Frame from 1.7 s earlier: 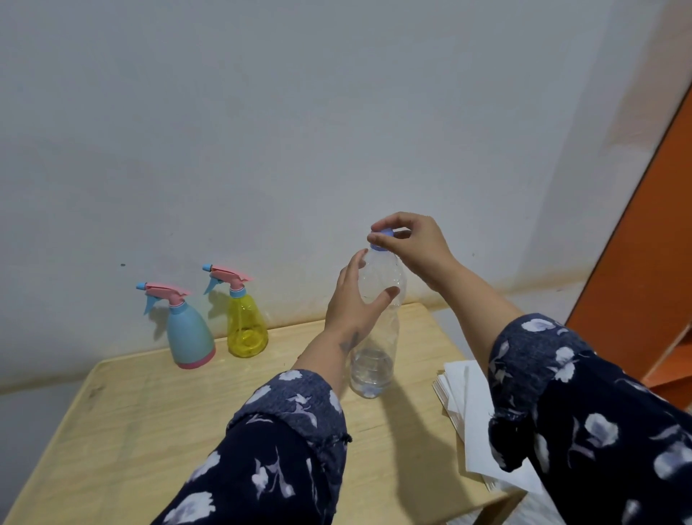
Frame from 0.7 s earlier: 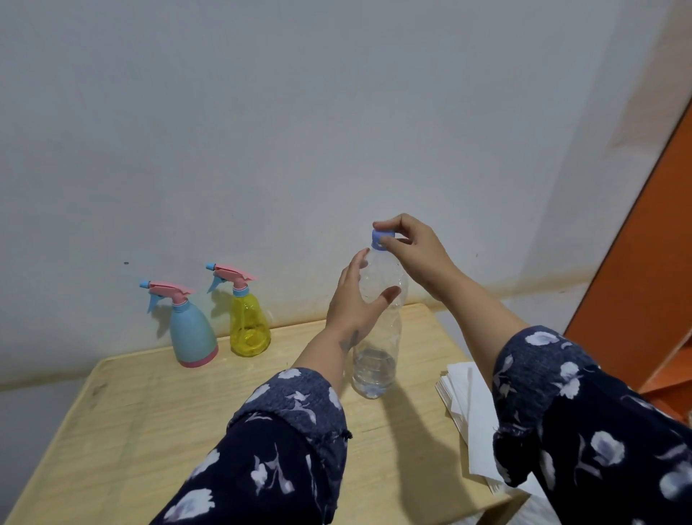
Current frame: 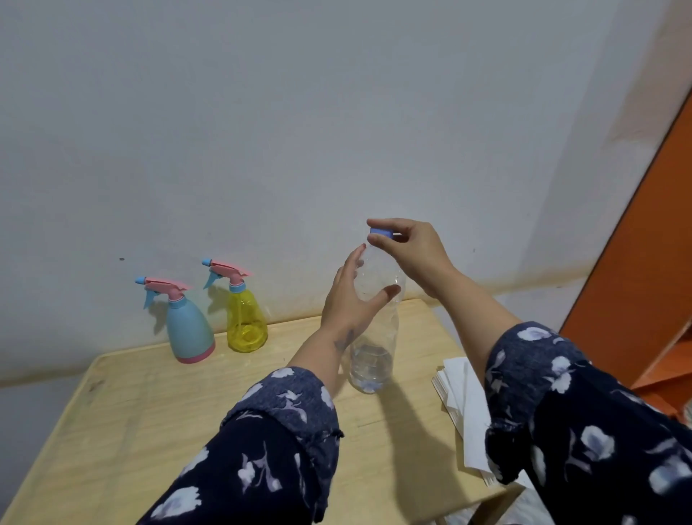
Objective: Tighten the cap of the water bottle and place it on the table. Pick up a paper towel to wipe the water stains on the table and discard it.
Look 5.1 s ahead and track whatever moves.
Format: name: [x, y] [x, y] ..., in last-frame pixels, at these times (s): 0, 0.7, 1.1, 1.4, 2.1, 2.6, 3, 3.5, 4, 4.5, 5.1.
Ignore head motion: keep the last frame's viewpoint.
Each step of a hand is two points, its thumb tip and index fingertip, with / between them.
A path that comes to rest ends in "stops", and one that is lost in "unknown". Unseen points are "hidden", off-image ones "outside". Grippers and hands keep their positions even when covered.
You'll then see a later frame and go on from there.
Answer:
clear plastic water bottle: [379, 313] [389, 304] [387, 303] [387, 303] [404, 289] [411, 243] [410, 242] [407, 249] stops
blue bottle cap: [381, 234] [395, 236] [396, 236] [393, 236] [406, 218] [415, 184] [421, 191] stops
red plastic funnel: hidden [322, 349] [322, 349] [322, 349] [316, 319] [366, 296] [377, 306] [373, 314] stops
white paper towel sheet: [476, 420] [476, 420] [476, 420] [476, 420] [476, 420] [476, 420] [476, 420] [476, 420] [476, 420] [511, 391] [516, 389]
left hand: [398, 286]/[361, 244] [415, 301]/[368, 247] [358, 344]/[339, 302] [327, 368]/[342, 349] [333, 341]/[335, 319] [377, 309]/[354, 297] [383, 317]/[365, 301] [383, 324]/[359, 309] [458, 383]/[459, 365] [467, 398]/[464, 377] [469, 401]/[464, 377]
right hand: [369, 234]/[365, 222] [381, 232]/[376, 219] [369, 303]/[417, 249] [355, 340]/[419, 290] [368, 327]/[420, 292] [389, 279]/[425, 242] [394, 281]/[426, 246] [413, 306]/[437, 279] [505, 390]/[509, 378] [514, 383]/[517, 388] [527, 378]/[523, 380]

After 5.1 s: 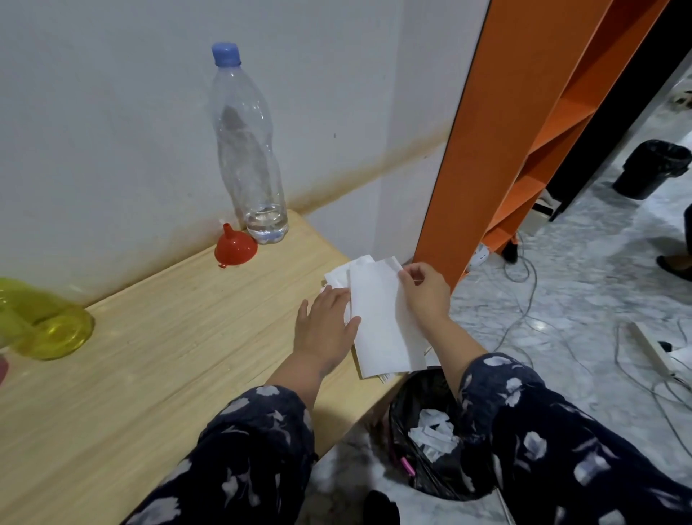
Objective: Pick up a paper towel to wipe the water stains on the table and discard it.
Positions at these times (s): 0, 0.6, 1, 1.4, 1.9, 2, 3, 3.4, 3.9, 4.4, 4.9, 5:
white paper towel sheet: [384, 318] [397, 297] [395, 238] [308, 214] [160, 275] [113, 288] outside [49, 433] [70, 430] [72, 434] [68, 450] [73, 447]
left hand: [355, 312]/[347, 287] [358, 309]/[349, 289] [353, 289]/[349, 274] [257, 224]/[287, 229] outside/[4, 316] outside outside outside outside outside outside outside
right hand: [405, 269]/[402, 272] [413, 259]/[384, 252] [399, 207]/[368, 192] [299, 190]/[267, 158] [93, 277]/[33, 250] [21, 291]/outside [2, 439]/outside [47, 440]/[43, 396] [15, 429]/[26, 384] [7, 446]/[29, 397] [3, 472]/[12, 414] [2, 471]/[12, 412]

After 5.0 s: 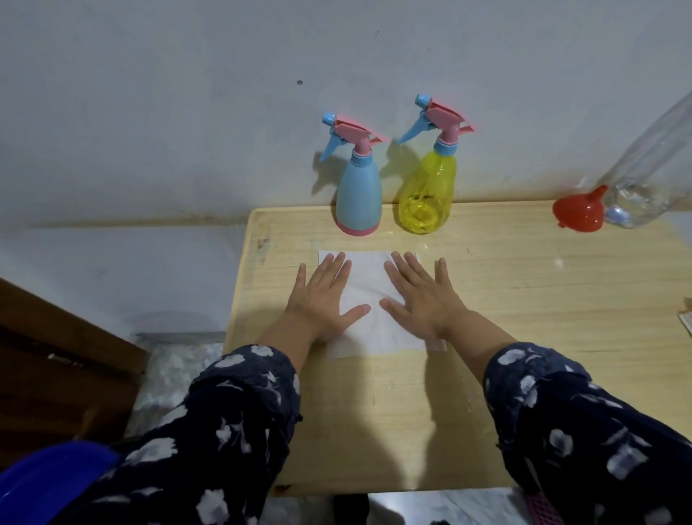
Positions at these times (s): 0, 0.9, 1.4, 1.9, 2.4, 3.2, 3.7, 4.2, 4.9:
white paper towel sheet: [373, 302] [373, 317] [375, 320] [382, 384] [401, 465] [464, 333] [448, 249] [455, 269] [493, 380]
left hand: [366, 300]/[347, 255] [363, 324]/[349, 282] [350, 317]/[364, 290] [354, 409]/[363, 368] [370, 492]/[378, 440] [439, 344]/[442, 310] [428, 262]/[428, 240] [438, 285]/[437, 260] [469, 401]/[468, 367]
right hand: [382, 295]/[388, 257] [397, 329]/[393, 289] [405, 329]/[393, 295] [428, 418]/[400, 363] [452, 514]/[419, 439] [509, 357]/[486, 326] [477, 256]/[463, 236] [494, 289]/[471, 263] [552, 420]/[508, 370]

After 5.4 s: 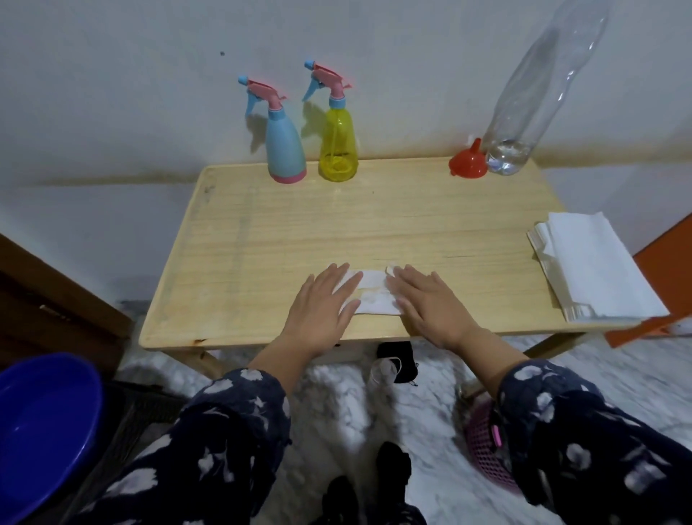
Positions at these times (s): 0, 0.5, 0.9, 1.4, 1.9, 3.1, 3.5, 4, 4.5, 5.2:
white paper towel sheet: [373, 292] [376, 301] [377, 322] [405, 247] [412, 185] [425, 225] [432, 269] [443, 314] [524, 392] [622, 433]
left hand: [357, 297]/[359, 270] [357, 317]/[357, 285] [354, 339]/[359, 307] [381, 254]/[387, 226] [394, 190]/[393, 172] [402, 233]/[407, 215] [408, 276]/[413, 255] [416, 326]/[418, 300] [503, 400]/[496, 378] [605, 442]/[605, 425]
right hand: [397, 296]/[388, 273] [403, 308]/[391, 291] [420, 335]/[400, 315] [454, 260]/[430, 240] [437, 186]/[426, 176] [454, 234]/[440, 225] [465, 281]/[450, 269] [499, 331]/[458, 306] [577, 402]/[538, 377] [649, 464]/[633, 449]

